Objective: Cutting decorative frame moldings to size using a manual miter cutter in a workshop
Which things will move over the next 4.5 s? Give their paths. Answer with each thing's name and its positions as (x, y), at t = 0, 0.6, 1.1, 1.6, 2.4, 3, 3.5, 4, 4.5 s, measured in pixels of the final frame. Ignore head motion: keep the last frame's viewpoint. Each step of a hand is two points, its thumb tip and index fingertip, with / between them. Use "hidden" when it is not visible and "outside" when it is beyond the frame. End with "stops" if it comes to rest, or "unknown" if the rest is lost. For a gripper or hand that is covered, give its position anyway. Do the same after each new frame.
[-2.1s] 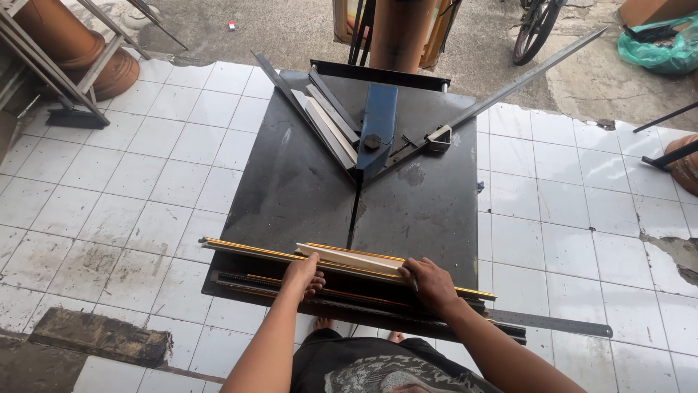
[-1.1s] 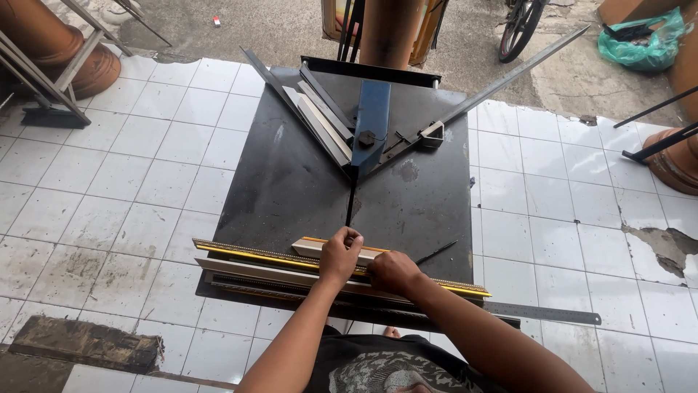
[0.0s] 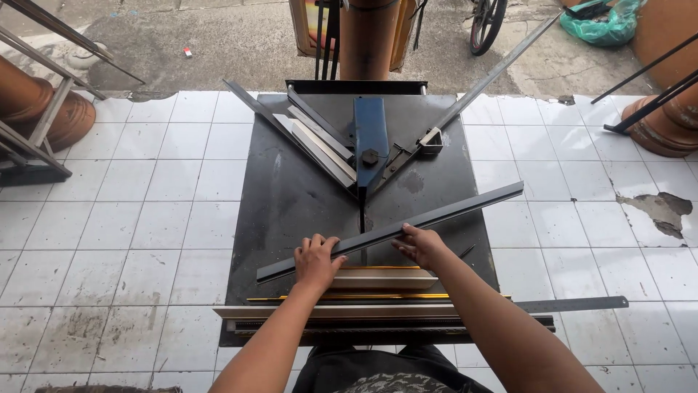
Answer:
long black and gold molding: (390, 231) (390, 231) (402, 221) (402, 221) (402, 221) (395, 226) (414, 215) (386, 199) (377, 201)
metal sliding stop block: (431, 142) (431, 142) (430, 138) (435, 134) (464, 96) (461, 88) stops
left hand: (342, 259)/(337, 243) (406, 223)/(408, 205) (426, 182)/(421, 154) (424, 175)/(420, 150) (422, 178)/(419, 149) (364, 239)/(361, 231) (330, 257)/(327, 246) (309, 272)/(310, 250) (308, 284)/(306, 261)
right hand: (404, 226)/(407, 233) (422, 174)/(427, 180) (416, 143)/(420, 142) (426, 132)/(428, 131) (444, 118)/(450, 105) (446, 173)/(445, 175) (412, 223)/(413, 215) (382, 222)/(384, 203) (371, 210)/(378, 195)

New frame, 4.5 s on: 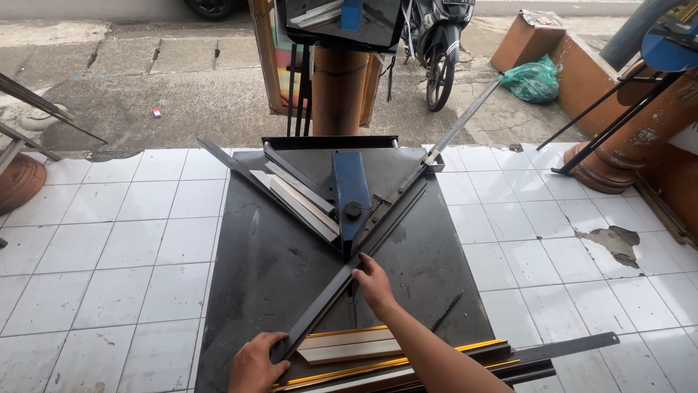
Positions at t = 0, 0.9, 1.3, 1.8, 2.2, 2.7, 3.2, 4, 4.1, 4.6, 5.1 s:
long black and gold molding: (360, 260) (375, 242) (380, 238) (390, 227) (390, 226) (386, 231) (381, 232) (437, 172) stops
metal sliding stop block: (434, 162) (434, 162) (434, 162) (434, 162) (434, 162) (434, 162) (434, 162) (481, 106) (480, 109) (468, 121) (467, 124)
short white mitered molding: (351, 351) (351, 351) (367, 361) stops
short white molding with gold edge: (349, 336) (349, 336) (365, 347) stops
left hand: (289, 365)/(285, 335) (315, 328)/(314, 306) (317, 329)/(315, 310) (334, 310)/(327, 295) (326, 317)/(319, 307) (329, 319)/(322, 304) (367, 296)/(364, 282) (454, 166)/(439, 151) (455, 168)/(442, 150) stops
right hand: (355, 271)/(361, 253) (383, 237)/(388, 232) (343, 345)/(340, 341) (374, 278)/(374, 260) (380, 265)/(383, 244) (381, 259)/(382, 244) (404, 228)/(402, 221) (464, 136)/(464, 135) (456, 134)/(457, 132) (443, 130)/(448, 129) (445, 133)/(450, 124)

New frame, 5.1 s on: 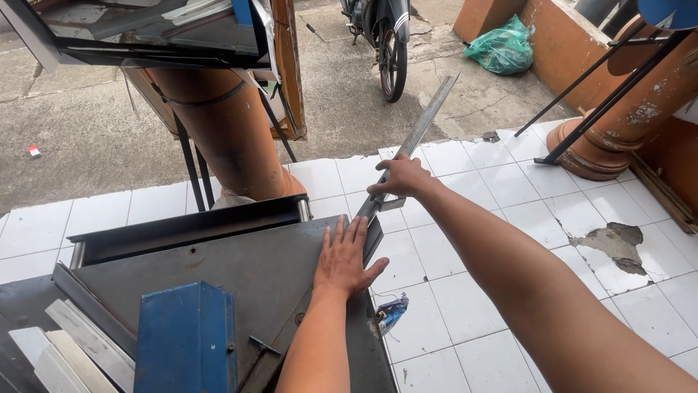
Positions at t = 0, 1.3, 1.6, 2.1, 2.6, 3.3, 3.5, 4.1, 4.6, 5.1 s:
long black and gold molding: (369, 242) (279, 383) (287, 375) (289, 370) (296, 362) stops
metal sliding stop block: (389, 194) (328, 281) stops
left hand: (386, 259)/(366, 219) outside outside outside outside outside outside outside outside outside
right hand: (368, 189)/(378, 168) outside outside outside outside outside outside outside outside outside

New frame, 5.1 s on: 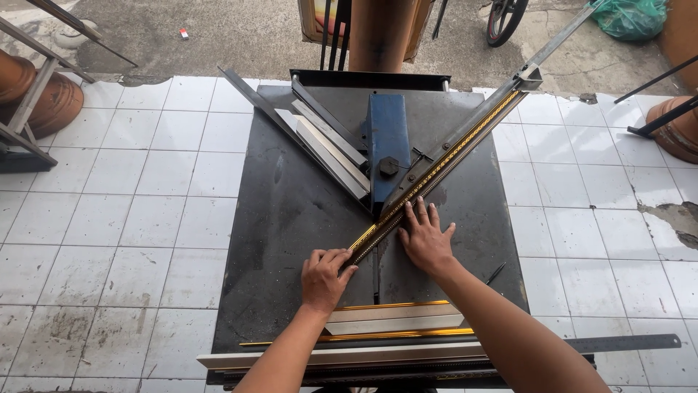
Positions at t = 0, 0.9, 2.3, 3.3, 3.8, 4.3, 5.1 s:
long black and gold molding: (438, 175) (434, 144) (453, 168) (449, 170) stops
short black and gold molding offcut: hidden (359, 213) (311, 224) stops
left hand: (354, 267)/(349, 255) (353, 231)/(349, 221) (317, 249)/(301, 230) stops
right hand: (401, 230)/(406, 203) (412, 198)/(404, 176) (401, 226)/(396, 220) (400, 227)/(392, 215) (398, 233)/(403, 205) stops

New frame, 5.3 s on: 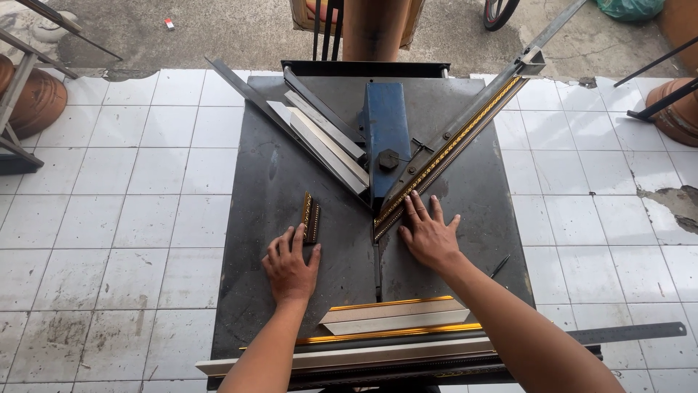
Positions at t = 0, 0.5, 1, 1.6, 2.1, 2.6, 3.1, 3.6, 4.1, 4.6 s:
long black and gold molding: (450, 156) (447, 125) (449, 153) (454, 160) (453, 157) (451, 154) (450, 155) (451, 154) (451, 154) (447, 128)
short black and gold molding offcut: (311, 219) (311, 187) (311, 215) (310, 219) (309, 219) (310, 218) (309, 219) (308, 218) (309, 218) (311, 188)
left hand: (317, 248)/(302, 227) (318, 212)/(303, 194) (316, 242)/(301, 224) (317, 245)/(301, 228) (318, 245)/(301, 228) (318, 245)/(300, 228) (317, 244)/(300, 227) (317, 244)/(301, 227) (317, 245)/(301, 228) (319, 214)/(303, 196)
right hand: (402, 229)/(406, 198) (408, 198)/(403, 166) (410, 228)/(405, 194) (406, 219)/(406, 210) (407, 217)/(404, 210) (405, 220)/(412, 192) (402, 221)/(410, 193) (402, 221)/(412, 191) (401, 222)/(411, 193) (412, 196)/(408, 164)

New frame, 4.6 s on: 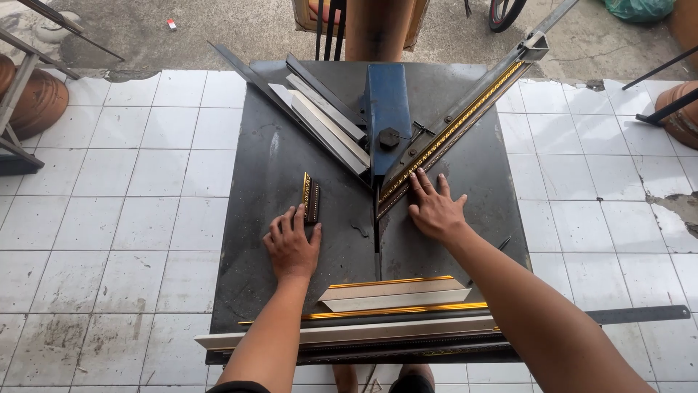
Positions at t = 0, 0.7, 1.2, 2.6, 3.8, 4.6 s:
long black and gold molding: (453, 139) (456, 166) (463, 171) (457, 165) (452, 136) (458, 169)
short black and gold molding offcut: (311, 200) (309, 230) (310, 230) (309, 230) (311, 196) (311, 227)
left hand: (318, 226)/(302, 208) (317, 257)/(301, 239) (317, 258)/(300, 240) (317, 258)/(300, 240) (319, 223)/(304, 206) (318, 255)/(302, 237)
right hand: (415, 209)/(412, 175) (414, 223)/(415, 211) (407, 238)/(406, 229) (409, 238)/(409, 210) (414, 205)/(407, 180) (408, 227)/(404, 204)

